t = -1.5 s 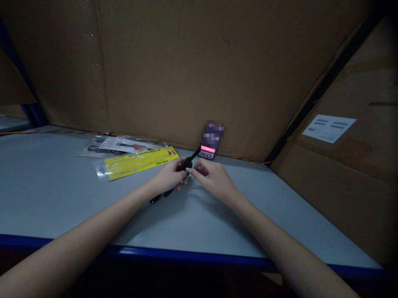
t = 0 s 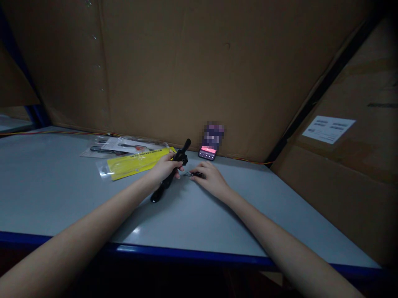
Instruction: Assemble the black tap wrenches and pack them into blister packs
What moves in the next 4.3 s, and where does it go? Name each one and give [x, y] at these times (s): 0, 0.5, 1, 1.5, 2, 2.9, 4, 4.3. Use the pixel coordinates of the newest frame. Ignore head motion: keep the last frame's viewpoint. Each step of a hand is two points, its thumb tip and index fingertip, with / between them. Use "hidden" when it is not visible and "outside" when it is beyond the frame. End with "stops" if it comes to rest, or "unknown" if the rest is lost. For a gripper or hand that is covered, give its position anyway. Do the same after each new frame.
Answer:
black two-handled wrench body: [179, 158] [187, 165] [189, 164] [180, 163] [179, 166] [179, 172] [167, 176] [167, 176]
small black cap plate: hidden [193, 167] [196, 169] [204, 170] [203, 173] [207, 180] stops
left hand: [184, 164]/[184, 161] [194, 173]/[195, 168] [190, 167]/[193, 162] [179, 165]/[179, 163] [179, 168]/[180, 167] [174, 173]/[177, 170] [161, 156]/[153, 157] [149, 162]/[137, 149]
right hand: [192, 178]/[190, 174] [192, 165]/[193, 172] [195, 166]/[200, 174] [203, 165]/[207, 171] [201, 171]/[204, 169] [200, 167]/[200, 166] stops

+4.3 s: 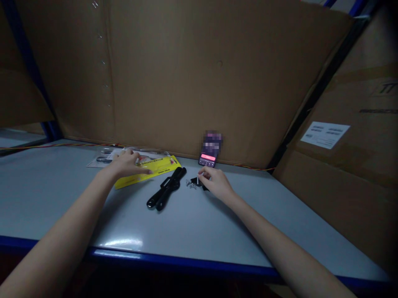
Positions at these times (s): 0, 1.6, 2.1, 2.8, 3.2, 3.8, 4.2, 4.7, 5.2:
black two-handled wrench body: hidden hidden [106, 161] [101, 130] [149, 127] [173, 156] [171, 154] [174, 156] [178, 161]
white printed backing card: hidden hidden [103, 159] [95, 129] [145, 129] [180, 161] [179, 160] [182, 160] [186, 164]
clear plastic blister shell: hidden hidden [105, 160] [97, 128] [146, 127] [177, 158] [175, 157] [176, 158] [179, 162]
right hand: [199, 176]/[199, 176] [197, 176]/[196, 179] [196, 177]/[196, 180] [195, 177]/[195, 180] [202, 163]/[195, 161] [201, 169]/[201, 166] [205, 164]/[204, 163] [211, 164]/[211, 161] [216, 160]/[216, 159]

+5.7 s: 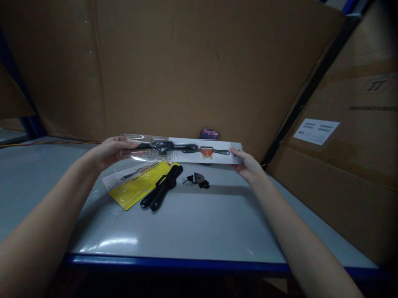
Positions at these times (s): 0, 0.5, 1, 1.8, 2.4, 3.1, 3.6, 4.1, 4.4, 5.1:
black two-handled wrench body: [162, 147] [152, 140] [135, 125] [162, 143] [202, 157] [186, 168] [189, 159] [191, 173] [189, 171] [186, 166]
white printed backing card: [204, 151] [221, 149] [166, 169] [136, 164] stops
clear plastic blister shell: [162, 149] [150, 142] [138, 118] [161, 136] [132, 158] [96, 185] stops
small black cap plate: hidden hidden hidden hidden hidden [188, 169] [192, 160] hidden hidden hidden
small silver thumb screw: hidden hidden hidden hidden hidden [190, 171] [193, 162] hidden hidden hidden
left hand: [138, 147]/[140, 145] [122, 138]/[128, 136] [105, 129]/[109, 126] [137, 143]/[139, 140] unknown
right hand: [230, 150]/[231, 148] [246, 149]/[248, 146] [190, 156]/[192, 154] [183, 142]/[187, 138] [220, 154]/[221, 152] [207, 156]/[205, 153] [202, 160]/[207, 164] [192, 181]/[195, 185] [198, 177]/[198, 181] [196, 172]/[189, 167]

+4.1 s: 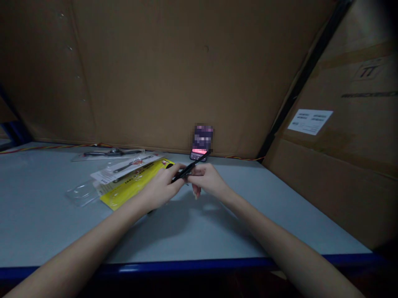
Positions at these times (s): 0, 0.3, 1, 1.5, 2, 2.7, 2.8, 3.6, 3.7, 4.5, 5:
black two-handled wrench body: [185, 172] [183, 170] [180, 165] stops
left hand: [185, 179]/[190, 175] [185, 176]/[188, 179] [182, 170]/[184, 173] [181, 169]/[183, 173] [183, 174]/[186, 172] stops
right hand: [187, 180]/[190, 184] [194, 175]/[193, 179] [190, 171]/[183, 166] [191, 172]/[185, 165] [187, 171]/[188, 165] [191, 173]/[184, 173] [193, 173]/[185, 173] [195, 170]/[185, 174] [195, 170]/[186, 174] [195, 171]/[185, 175] [188, 173]/[185, 170]

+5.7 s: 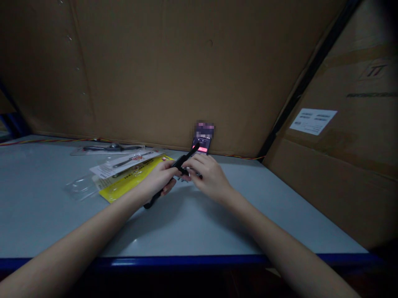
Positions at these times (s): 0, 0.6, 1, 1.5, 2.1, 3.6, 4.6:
black two-handled wrench body: [180, 164] [180, 165] [181, 165] [180, 164] [174, 171] [176, 169] [178, 166]
small black cap plate: hidden hidden hidden [182, 165] [179, 171] [188, 191] [192, 193]
flat metal blade: hidden hidden hidden hidden hidden [178, 173] [187, 170]
small silver thumb screw: hidden hidden [186, 169] [185, 170] hidden hidden [171, 191]
right hand: [190, 171]/[183, 170] [188, 171]/[182, 167] [190, 165]/[187, 166] [187, 170]/[189, 164] [189, 179]/[181, 177] [186, 180]/[182, 184] [185, 169]/[189, 170]

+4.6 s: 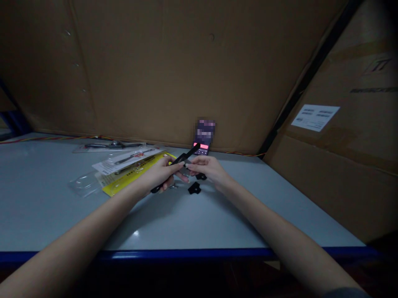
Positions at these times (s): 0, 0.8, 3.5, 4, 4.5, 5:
black two-handled wrench body: [180, 162] [170, 167] [155, 175] stops
blister pack with black wrench: [113, 146] [113, 146] [108, 145] [98, 140] [84, 134] [152, 133]
flat metal blade: [189, 166] [201, 173] [198, 174] [198, 174] [198, 174] hidden
left hand: [185, 164]/[182, 165] [175, 168]/[171, 172] [121, 152]/[114, 142] unknown
right hand: [187, 166]/[191, 166] [200, 169]/[199, 167] [194, 160]/[193, 162] [195, 161]/[194, 163] [194, 161]/[193, 162] [205, 142]/[184, 157]

